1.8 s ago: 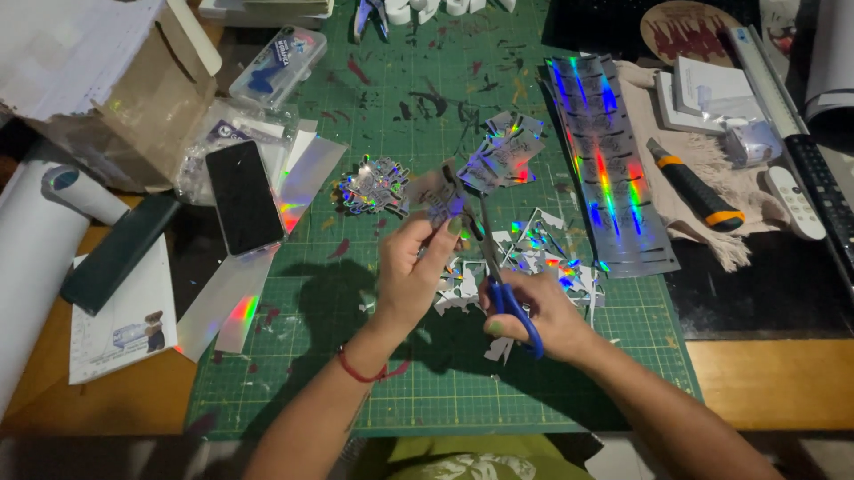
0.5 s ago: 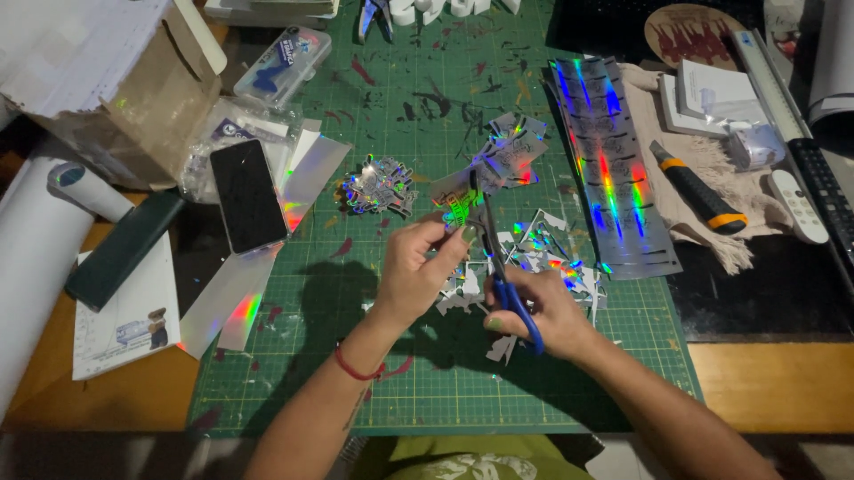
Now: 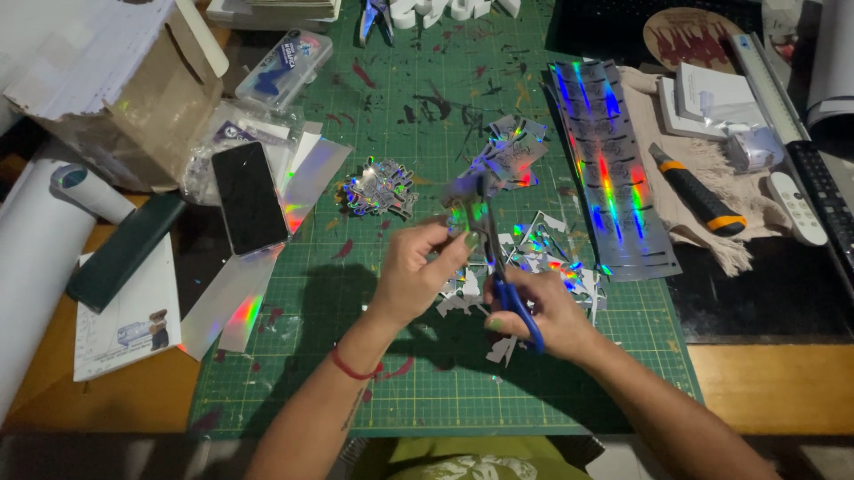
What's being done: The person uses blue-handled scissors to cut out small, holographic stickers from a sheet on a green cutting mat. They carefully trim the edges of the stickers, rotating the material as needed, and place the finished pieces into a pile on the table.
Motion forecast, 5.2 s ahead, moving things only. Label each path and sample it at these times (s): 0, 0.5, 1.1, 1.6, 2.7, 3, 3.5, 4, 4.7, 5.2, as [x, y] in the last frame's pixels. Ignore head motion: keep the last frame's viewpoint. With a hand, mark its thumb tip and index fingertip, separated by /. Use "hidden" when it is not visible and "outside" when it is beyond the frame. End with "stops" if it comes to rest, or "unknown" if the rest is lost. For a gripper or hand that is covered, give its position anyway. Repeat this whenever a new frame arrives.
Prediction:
small holographic sticker piece: [467, 204] [471, 216] [474, 219] [473, 227] [481, 229] [477, 226] [466, 233] [468, 240] [464, 239] [476, 245]
left hand: [471, 240]/[462, 268] [475, 244]/[463, 271] [480, 248]/[472, 274] [463, 252]/[449, 275] [483, 254]/[469, 282] [479, 253]/[470, 281] [466, 226]/[462, 254] [469, 232]/[458, 262] [466, 231]/[451, 264] [475, 235]/[464, 269]
right hand: [485, 322]/[488, 307] [489, 323]/[488, 302] [493, 327]/[487, 310] [503, 335]/[503, 319] [490, 329]/[484, 313] [489, 330]/[489, 311] [488, 331]/[488, 312] [489, 333]/[482, 309] [489, 332]/[489, 317] [487, 329]/[485, 311]

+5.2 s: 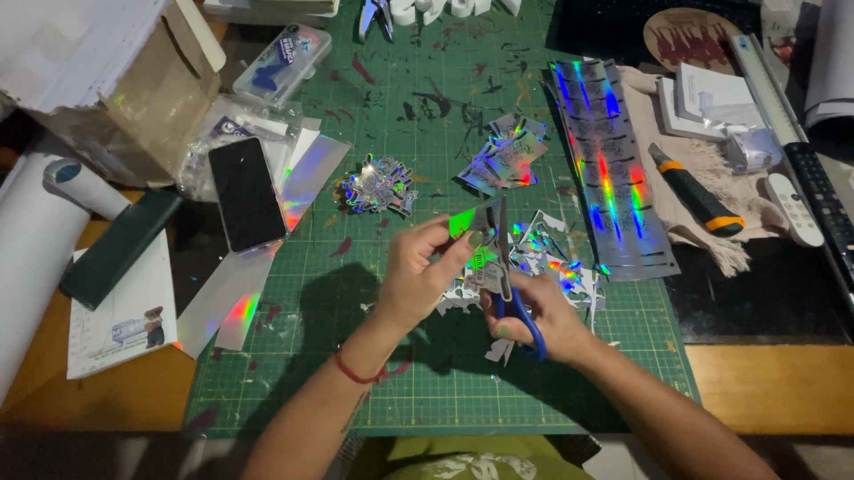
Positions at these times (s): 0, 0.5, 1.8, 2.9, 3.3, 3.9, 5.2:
blue-handled scissors: [506, 280] [512, 280] [515, 277] [514, 275] [515, 274] [511, 270] [512, 261]
small holographic sticker piece: [478, 244] [489, 254] [489, 260] [483, 262] [486, 267] [473, 263] [468, 233]
left hand: [477, 234]/[465, 268] [489, 240]/[478, 273] [489, 240]/[479, 269] [480, 252]/[480, 269] [481, 255]/[475, 276] [473, 254]/[470, 268] [501, 260]/[507, 263]
right hand: [488, 329]/[485, 311] [490, 333]/[486, 314] [491, 333]/[490, 318] [498, 320]/[491, 304] [496, 328]/[493, 310] [497, 323]/[499, 313] [487, 302]/[489, 297]

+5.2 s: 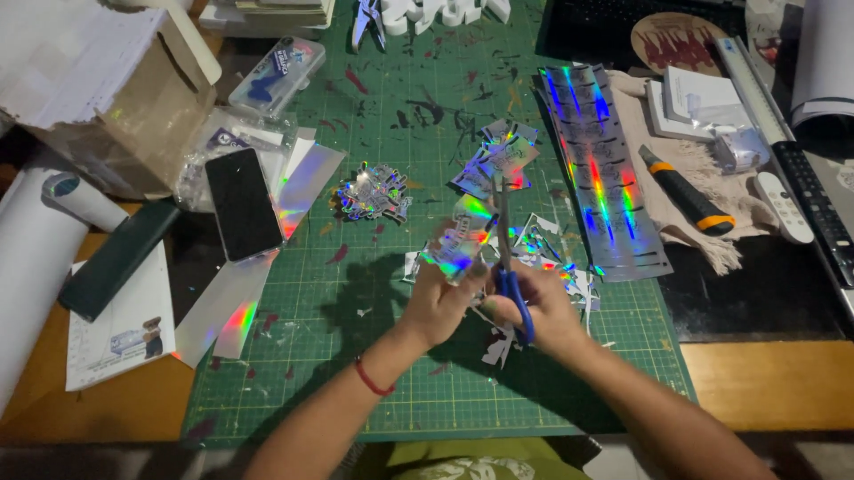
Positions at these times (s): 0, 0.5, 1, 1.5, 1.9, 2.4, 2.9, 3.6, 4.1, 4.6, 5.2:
blue-handled scissors: [506, 264] [491, 277] [493, 279] [497, 275] [499, 273] [498, 273] [501, 273] [491, 279] stops
small holographic sticker piece: [460, 237] [440, 236] [442, 240] [449, 242] [451, 240] [446, 232] [445, 215] [459, 201] [461, 205] [471, 209] [472, 215]
left hand: [493, 263]/[500, 266] [460, 237]/[462, 228] [469, 233]/[460, 215] [473, 238]/[465, 224] [476, 237]/[468, 221] [474, 236]/[461, 217] [467, 238]/[465, 235] [461, 235]/[459, 247] [459, 236]/[457, 246] [466, 234]/[458, 245] [469, 237]/[461, 250]
right hand: [481, 305]/[484, 301] [470, 320]/[479, 305] [471, 322]/[473, 301] [479, 324]/[470, 304] [480, 324]/[474, 308] [484, 321]/[482, 310] [483, 320]/[486, 307] [480, 330]/[475, 310] stops

